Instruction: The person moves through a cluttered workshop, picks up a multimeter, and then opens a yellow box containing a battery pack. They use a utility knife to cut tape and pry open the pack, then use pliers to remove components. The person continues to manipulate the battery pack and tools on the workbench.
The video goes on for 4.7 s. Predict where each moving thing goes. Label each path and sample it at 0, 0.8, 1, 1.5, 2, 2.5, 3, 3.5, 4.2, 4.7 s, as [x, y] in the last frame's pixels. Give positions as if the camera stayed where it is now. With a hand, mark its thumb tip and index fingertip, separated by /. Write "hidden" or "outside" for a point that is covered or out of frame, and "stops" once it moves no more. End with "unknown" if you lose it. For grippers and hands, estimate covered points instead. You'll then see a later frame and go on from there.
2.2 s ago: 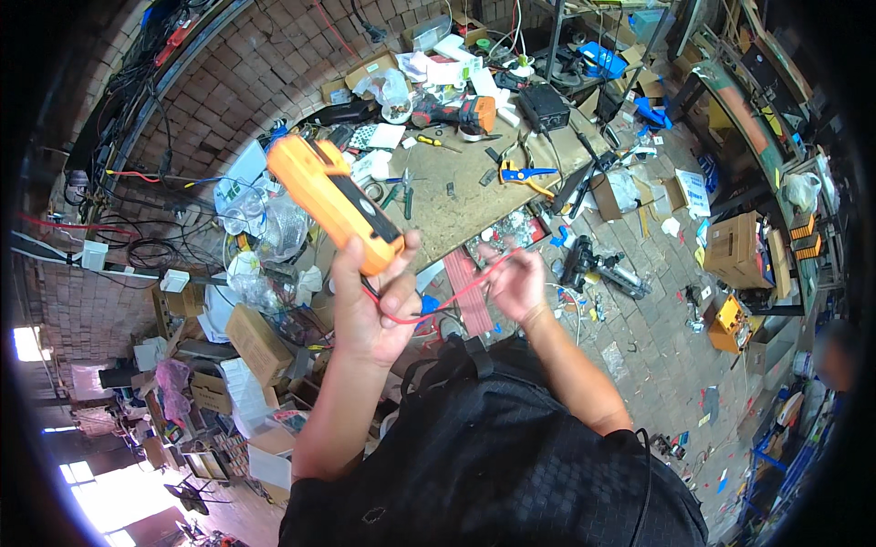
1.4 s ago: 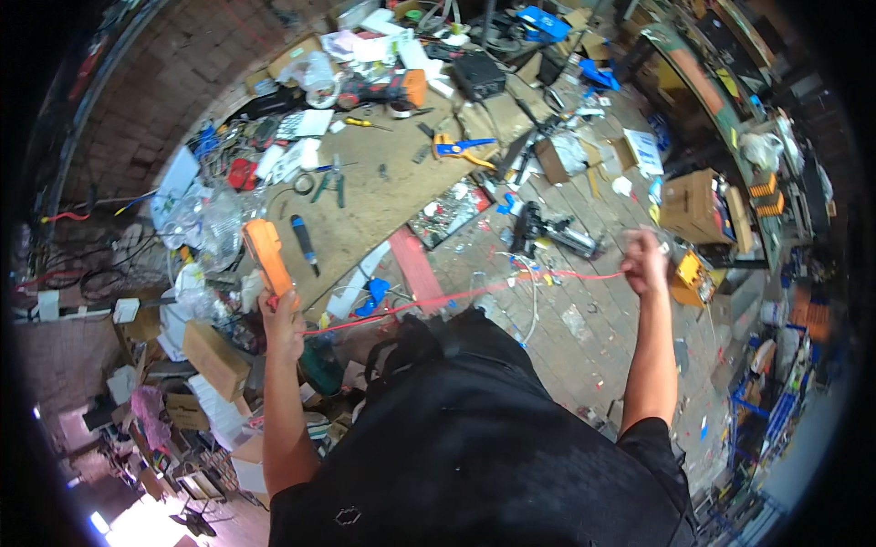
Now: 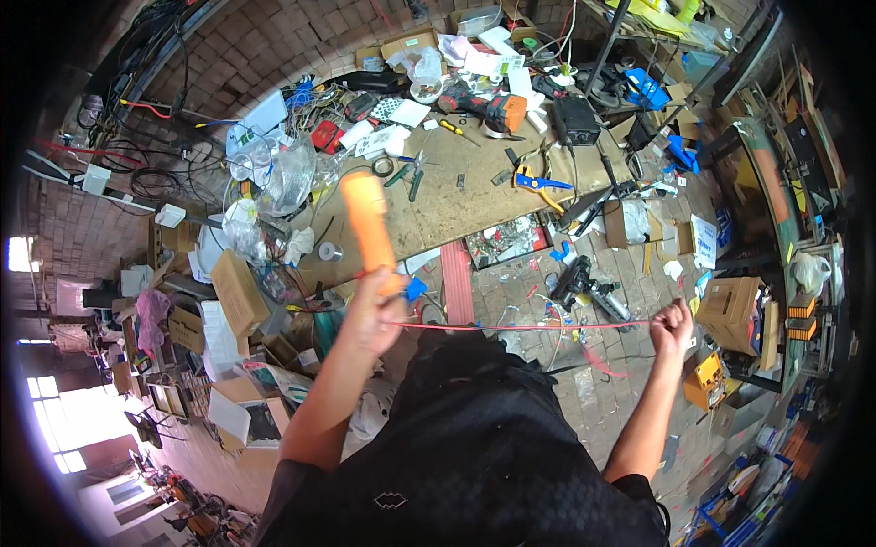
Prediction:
orange digital multimeter: [371, 232] [439, 203] [469, 176] [373, 143] [404, 202] [347, 200] [363, 212] [353, 197] stops
red and black test probes with leads: [673, 308] [675, 272] [568, 242] [499, 234] [457, 215] [498, 151] [449, 174] [383, 213] [381, 221] [381, 221]
blue and black handled tool: [367, 219] [367, 219] [367, 219] [367, 219] [367, 219] [311, 224] [318, 227] [318, 227] [318, 227] hidden
left hand: [379, 268]/[390, 276] [447, 233]/[420, 219] [469, 207]/[448, 187] [380, 162]/[360, 156] [412, 232]/[389, 216] [358, 221]/[336, 213] [376, 236]/[347, 231] [384, 233]/[381, 224] [383, 242]/[378, 223] [415, 285]/[411, 269]
right hand: [682, 299]/[683, 304] [685, 275]/[671, 285] [576, 258]/[567, 277] [502, 251]/[495, 272] [458, 232]/[458, 250] [498, 159]/[500, 167] [447, 191]/[454, 202] [386, 248]/[394, 234] [517, 331]/[522, 318] [568, 435]/[574, 429]

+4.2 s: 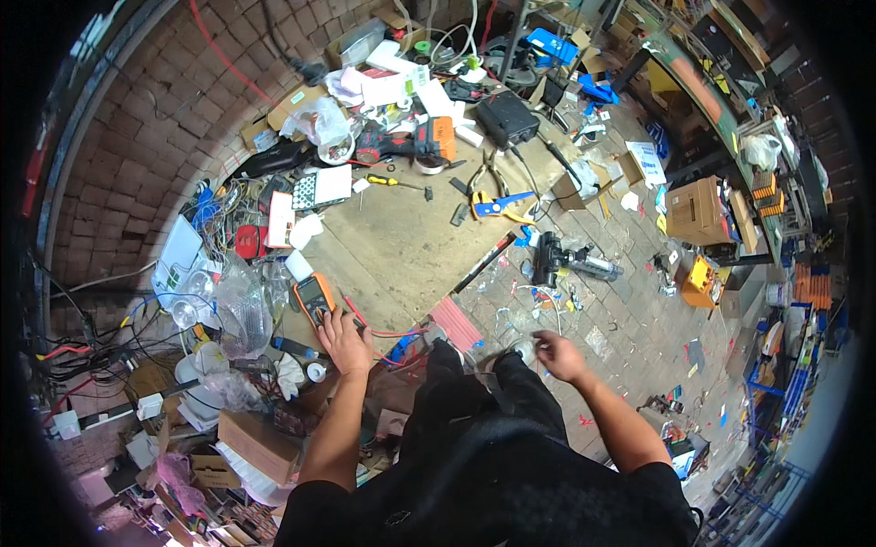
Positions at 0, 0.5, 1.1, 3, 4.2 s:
left hand: [366, 331]/[352, 316] [420, 358]/[408, 344] [488, 286]/[484, 287] [755, 324]/[754, 322] [788, 482]/[785, 488]
right hand: [537, 353]/[534, 337] [613, 403]/[614, 394] [608, 444]/[607, 444] [700, 421]/[698, 420] [721, 475]/[719, 474]

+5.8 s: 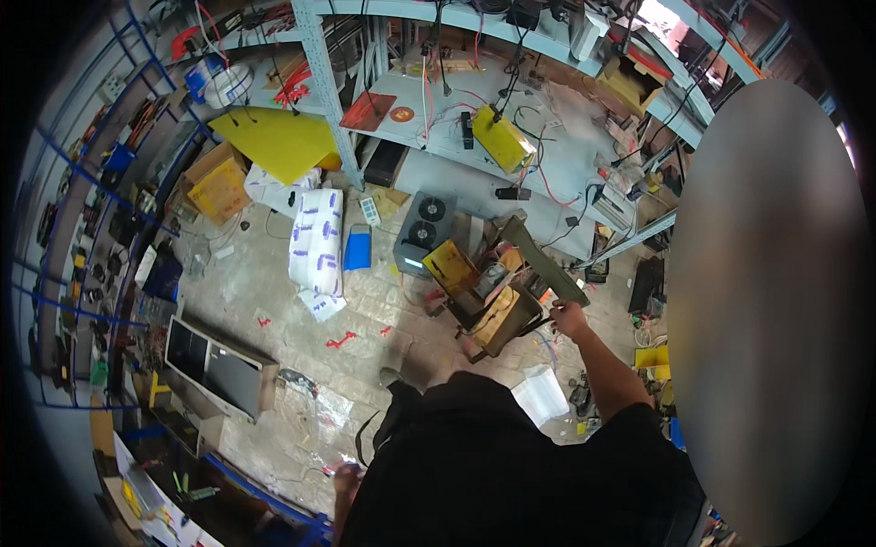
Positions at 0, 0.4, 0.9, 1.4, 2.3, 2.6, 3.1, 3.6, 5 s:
yellow battery pack: [502, 139] [502, 139] [502, 139] [502, 139] [509, 152] [502, 154] [493, 153] [485, 139] [504, 536]
small black open device with wires: [467, 130] [467, 130] [467, 130] [467, 130] [467, 130] [467, 130] [466, 130] hidden [543, 483]
left hand: [356, 469]/[357, 469] [279, 386]/[276, 384] [328, 421]/[328, 430] [326, 378]/[321, 384] [319, 413]/[314, 425] [311, 411]/[304, 420] [290, 404]/[286, 406] [301, 367]/[299, 367] [350, 345]/[349, 341]
right hand: [552, 311]/[554, 306] [538, 270]/[544, 264] [522, 229]/[525, 223] [517, 214]/[523, 201] [515, 157]/[529, 149] [509, 162]/[525, 152] [501, 159]/[513, 167] [495, 145]/[513, 165] [484, 535]/[508, 542]

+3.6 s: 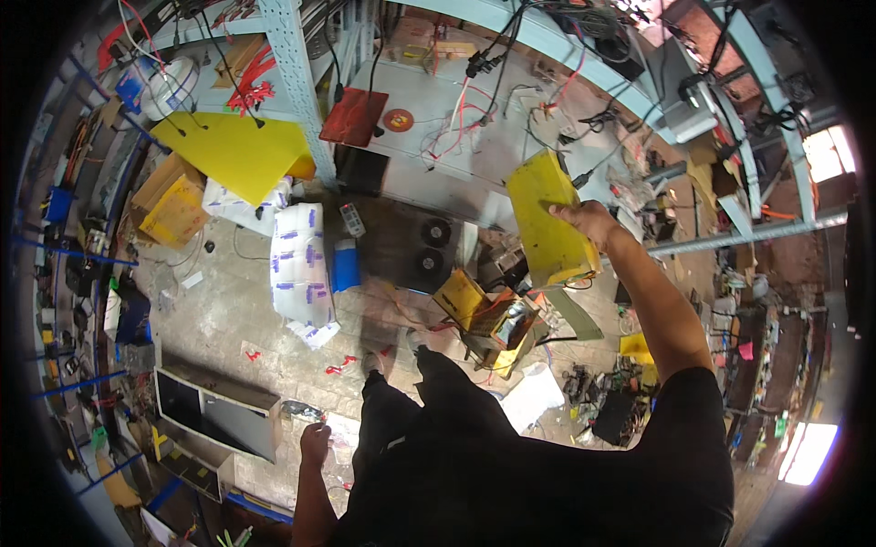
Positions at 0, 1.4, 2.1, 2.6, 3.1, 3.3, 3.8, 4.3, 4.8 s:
yellow battery pack: [552, 219] [547, 542] outside outside [616, 546] [632, 536] [675, 502] [719, 463] [747, 421]
small black open device with wires: hidden [574, 502] [578, 541] [613, 535] [636, 530] [647, 523] [685, 486] [723, 446] [748, 411]
left hand: [327, 429]/[322, 425] [374, 399]/[371, 393] [561, 392]/[555, 384] [637, 438]/[634, 434] [640, 442]/[640, 438] [680, 452]/[678, 446] [681, 424]/[679, 425] [707, 406]/[706, 406] [730, 378]/[729, 379]
right hand: [550, 210]/[560, 225] [532, 544]/[546, 541] outside outside [621, 545]/outside [635, 536]/[628, 544] [675, 502]/[670, 510] [716, 464]/[714, 470] [744, 423]/[741, 428]

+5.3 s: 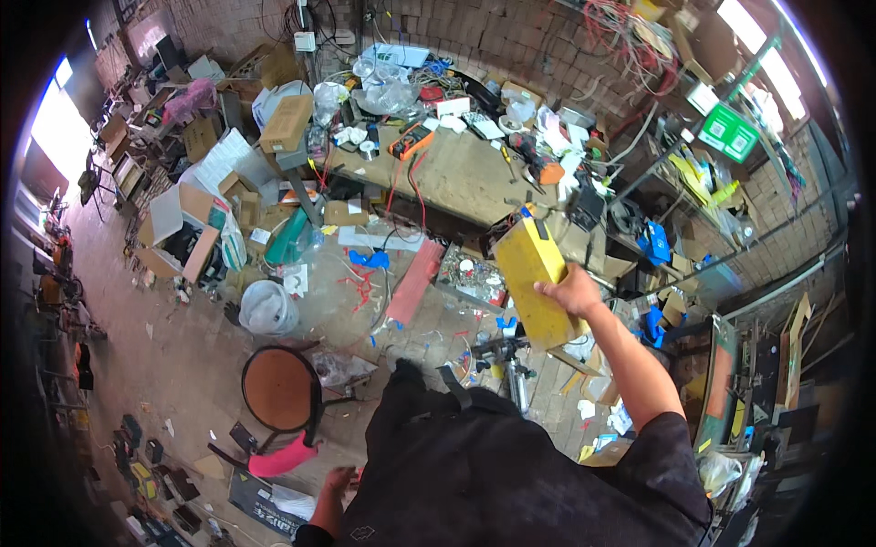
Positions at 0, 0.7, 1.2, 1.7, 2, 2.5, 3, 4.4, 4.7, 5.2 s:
yellow battery pack: [539, 282] [473, 180] [458, 164] [455, 169] [449, 171] [437, 174] [447, 171] [466, 157] [467, 145] [467, 141]
small black open device with wires: [498, 232] [484, 135] [478, 140] stops
left hand: [353, 462]/[356, 465] [349, 256]/[346, 254] [417, 188]/[414, 183] [464, 195]/[441, 179] [455, 194]/[438, 179] [432, 187]/[425, 179] [453, 191]/[441, 178] [456, 178]/[456, 180] [458, 139]/[453, 148] [461, 131]/[457, 134]
right hand: [537, 287]/[563, 277] [465, 181]/[494, 182] [442, 175]/[472, 179] [472, 247]/[474, 249] [470, 261]/[471, 264] [470, 246]/[473, 244] [445, 219]/[454, 214] [477, 181]/[481, 173] [478, 139]/[480, 143] [480, 123]/[480, 132]

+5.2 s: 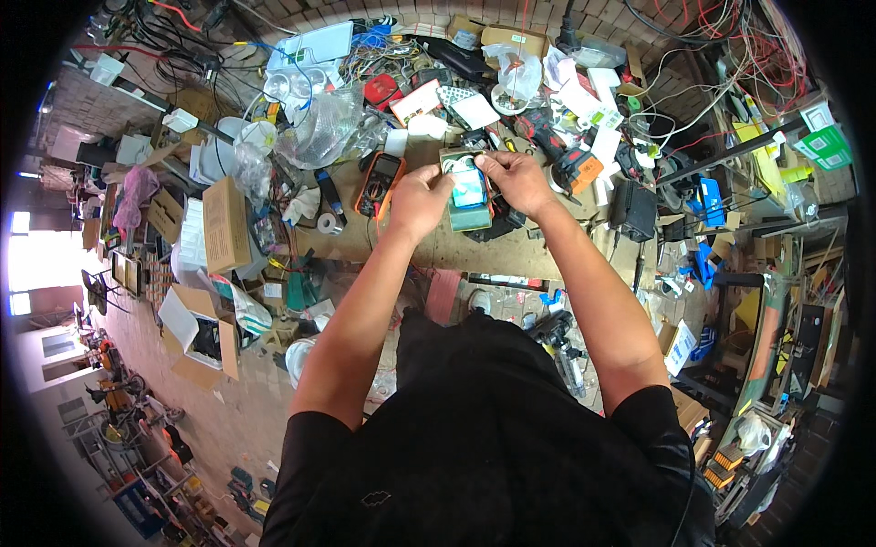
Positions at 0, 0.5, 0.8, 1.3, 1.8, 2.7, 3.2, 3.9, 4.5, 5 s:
yellow battery pack: [465, 190] [465, 188] [465, 187] [465, 187] [468, 185] [466, 197] [466, 195] [449, 187] [442, 186] [434, 205]
left hand: [452, 178]/[447, 176] [465, 200]/[445, 173] [468, 201]/[459, 188] [448, 184]/[442, 185] [413, 276]/[417, 266] [463, 216]/[459, 203] [454, 182]/[447, 178] [429, 172]/[432, 173] [415, 176]/[417, 174] [391, 232]/[399, 219]
right hand: [478, 161]/[481, 162] [477, 160]/[481, 162] [477, 157]/[479, 160] [476, 158]/[479, 159] [480, 158]/[481, 160] [499, 199]/[499, 195] [495, 199]/[495, 190] [485, 229]/[484, 222] [479, 239]/[469, 225] [462, 278]/[453, 247]

